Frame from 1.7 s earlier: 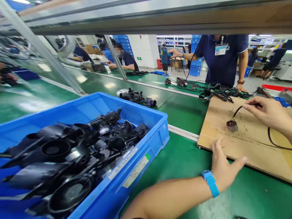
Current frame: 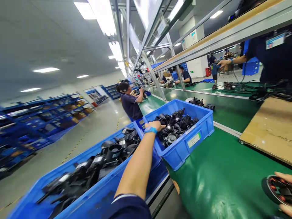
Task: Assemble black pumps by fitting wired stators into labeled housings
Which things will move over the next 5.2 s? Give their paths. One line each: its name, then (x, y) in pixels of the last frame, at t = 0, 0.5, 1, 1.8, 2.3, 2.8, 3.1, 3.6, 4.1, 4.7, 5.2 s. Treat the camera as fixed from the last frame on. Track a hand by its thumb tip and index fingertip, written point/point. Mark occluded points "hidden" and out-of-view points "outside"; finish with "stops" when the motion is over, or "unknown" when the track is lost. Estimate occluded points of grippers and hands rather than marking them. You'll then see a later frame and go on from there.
wired stator with copper coils: hidden (291, 183) (280, 171) (284, 179) (279, 176) (291, 174) hidden hidden hidden hidden hidden
black pump housing with label: hidden (229, 142) (262, 167) (269, 173) (266, 170) (279, 167) outside (286, 180) (264, 169) stops
black pump with cable: hidden outside outside outside outside outside outside (252, 181) (249, 191) stops
black pump housing: hidden hidden hidden hidden hidden hidden hidden hidden (228, 116) (226, 122) (209, 139)
black pump housing: (210, 107) (210, 107) (210, 107) (210, 107) (210, 107) (210, 107) (210, 107) (210, 107) (210, 107) (238, 112) (225, 157)

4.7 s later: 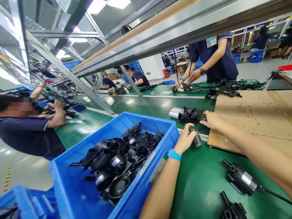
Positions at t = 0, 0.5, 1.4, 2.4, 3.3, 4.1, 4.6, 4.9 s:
black pump with cable: (234, 211) (234, 211) (234, 211) (234, 211) (234, 211) (234, 211) (243, 215) (244, 211)
black pump housing: (196, 139) outside stops
black pump housing: (203, 118) (204, 178) stops
black pump housing: hidden (196, 116) (199, 116) (199, 143) (201, 140) stops
black pump housing: hidden (188, 118) (192, 133) hidden hidden hidden (189, 143) (189, 143)
white roll of labels: (176, 113) (176, 113) (176, 113) (192, 117) (212, 145) (223, 151) stops
left hand: (195, 133)/(195, 127) (189, 121)/(183, 114) (192, 127)/(192, 126) (195, 143)/(192, 137) (192, 142)/(190, 136) (200, 155)/(199, 147) outside/(265, 216) (246, 208)/(249, 201)
right hand: (203, 120)/(205, 116) (198, 122)/(202, 123) (197, 113)/(198, 115) (197, 119)/(198, 118) (231, 160)/(227, 154) (268, 205)/(255, 186) outside outside

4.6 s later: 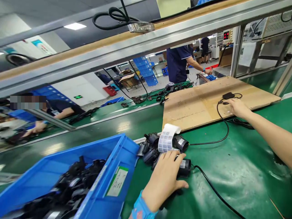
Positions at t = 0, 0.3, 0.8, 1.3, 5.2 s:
black pump housing with label: (181, 144) (181, 144) (181, 144) (187, 140) hidden
black pump with cable: (183, 167) (185, 165) (177, 159) (177, 159) hidden
left hand: (187, 187)/(185, 157) (180, 161)/(184, 157) (221, 177)/(212, 151) (223, 178)/(223, 184) (172, 177)/(162, 166)
right hand: (225, 107)/(224, 101) (221, 103)/(222, 98) (229, 104)/(229, 100) (232, 97)/(232, 89) unknown

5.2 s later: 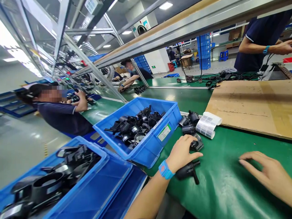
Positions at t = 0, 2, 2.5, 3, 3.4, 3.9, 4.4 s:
black pump housing: (187, 170) (228, 155) (232, 170) (226, 167) (220, 163) stops
left hand: (204, 155)/(198, 141) (213, 162)/(209, 156) (215, 167)/(216, 161) (193, 131)/(193, 129) (200, 118)/(200, 113) (207, 124)/(208, 120) (210, 124)/(207, 126)

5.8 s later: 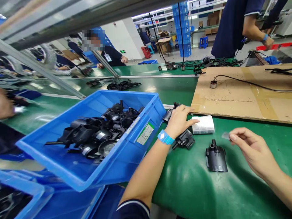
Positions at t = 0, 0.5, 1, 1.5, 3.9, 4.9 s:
black pump housing: (216, 158) (216, 159) (217, 158) (218, 158) (227, 158) (229, 152)
small silver label: (226, 136) (222, 160) (221, 162) (221, 162) hidden hidden
wired stator with copper coils: (213, 84) (213, 84) (213, 84) (213, 84) (251, 165) (225, 154)
left hand: (200, 122)/(196, 112) (216, 178)/(214, 154) (217, 177)/(215, 165) (217, 177)/(218, 167) (241, 183)/(234, 146) (232, 175)/(229, 144)
right hand: (231, 136)/(229, 137) (226, 156)/(231, 150) (224, 157)/(232, 153) (223, 158)/(231, 152) (254, 180)/(291, 138) (229, 169)/(226, 156)

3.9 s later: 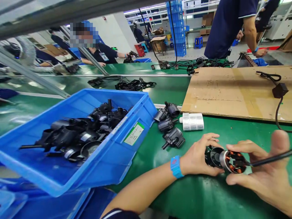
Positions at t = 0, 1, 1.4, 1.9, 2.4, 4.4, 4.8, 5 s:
black pump housing: (214, 156) (215, 150) (215, 171) (214, 163) (217, 162) (199, 180) stops
black pump housing: (174, 138) (174, 138) (174, 138) (174, 138) (174, 138) (192, 135) (215, 155) (217, 157)
wired stator with copper coils: (233, 162) (213, 153) hidden hidden hidden hidden hidden hidden
left hand: (226, 180)/(220, 145) (218, 173)/(216, 143) (222, 170)/(211, 162) (215, 151)/(201, 151) (212, 150)/(199, 151) (187, 152)/(186, 149) (200, 173)/(206, 174) (202, 170)/(205, 171)
right hand: (234, 176)/(265, 136) (214, 167)/(213, 155) (282, 93)/outside outside/(289, 131) (291, 171)/(284, 172) unknown

